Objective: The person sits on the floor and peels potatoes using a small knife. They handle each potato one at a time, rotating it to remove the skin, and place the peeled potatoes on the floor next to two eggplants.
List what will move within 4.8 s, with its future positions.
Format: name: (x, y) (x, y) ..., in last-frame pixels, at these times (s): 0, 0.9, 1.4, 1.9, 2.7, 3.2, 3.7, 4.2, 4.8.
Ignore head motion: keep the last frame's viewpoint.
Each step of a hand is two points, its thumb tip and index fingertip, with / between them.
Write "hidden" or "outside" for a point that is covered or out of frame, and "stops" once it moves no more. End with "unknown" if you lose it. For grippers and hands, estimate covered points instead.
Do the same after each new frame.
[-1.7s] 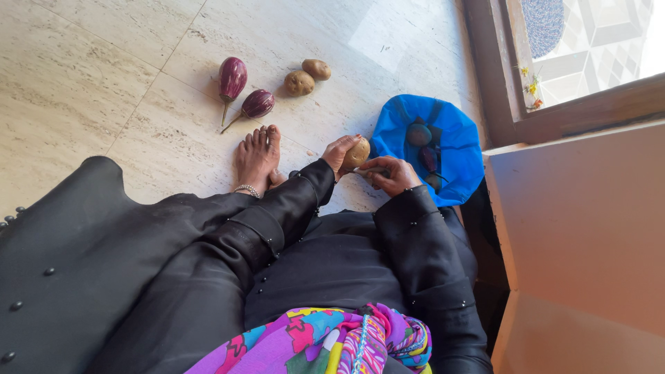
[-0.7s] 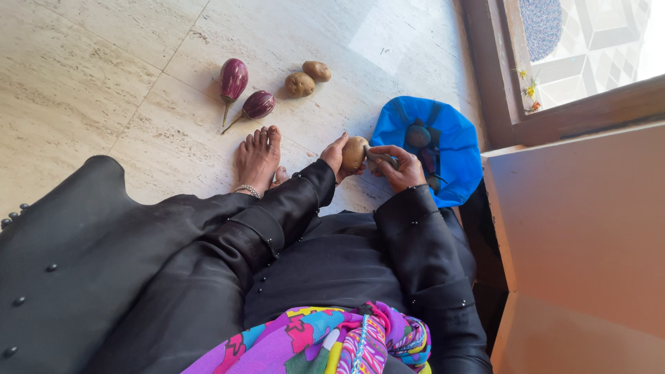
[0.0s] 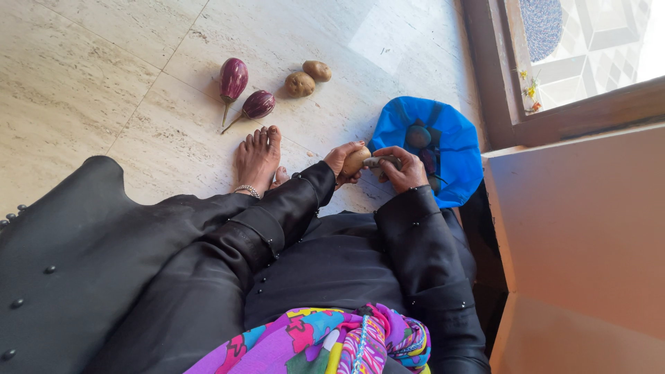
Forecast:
left hand: (360, 140)/(365, 152) (364, 144)/(353, 138) (361, 141)/(365, 152) (354, 137)/(361, 145) (352, 137)/(363, 148) (344, 137)/(357, 141) (353, 134)/(363, 155) (364, 146)/(353, 143) (367, 153)/(365, 146)
right hand: (383, 161)/(376, 154) (367, 172)/(362, 166) (383, 158)/(381, 151) (366, 171)/(364, 166) (378, 163)/(374, 155) (372, 172)/(367, 166) (380, 161)/(376, 153) (370, 173)/(364, 168) (375, 164)/(373, 154)

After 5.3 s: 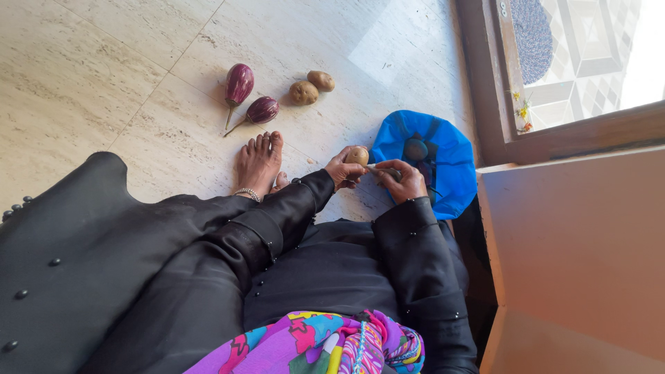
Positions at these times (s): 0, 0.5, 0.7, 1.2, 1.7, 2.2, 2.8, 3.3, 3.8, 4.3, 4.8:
large brown potato: (356, 159) (360, 167) (362, 162) (355, 159) (349, 177) (351, 171) (352, 172) (352, 176) (342, 156) (330, 133) (325, 93)
small grey knife with pale tip: (382, 170) (385, 164) (388, 166) (371, 179) (374, 175) (377, 179) (370, 183) (379, 172) (380, 171) (377, 172) (375, 170)
left hand: (363, 171)/(362, 150) (362, 179)/(369, 160) (361, 170)/(371, 155) (357, 150)/(359, 148) (359, 157)/(362, 168) (355, 147)/(362, 163) (355, 150)/(364, 161) (359, 153)/(368, 165) (352, 158)/(347, 137) (331, 150)/(340, 124) (322, 101)/(338, 92)
right hand: (380, 172)/(378, 167) (385, 169)/(382, 161) (386, 169)/(384, 160) (372, 182)/(366, 176) (376, 173)/(372, 167) (373, 178)/(370, 174) (368, 184)/(365, 180) (378, 173)/(376, 168) (378, 173)/(375, 167) stops

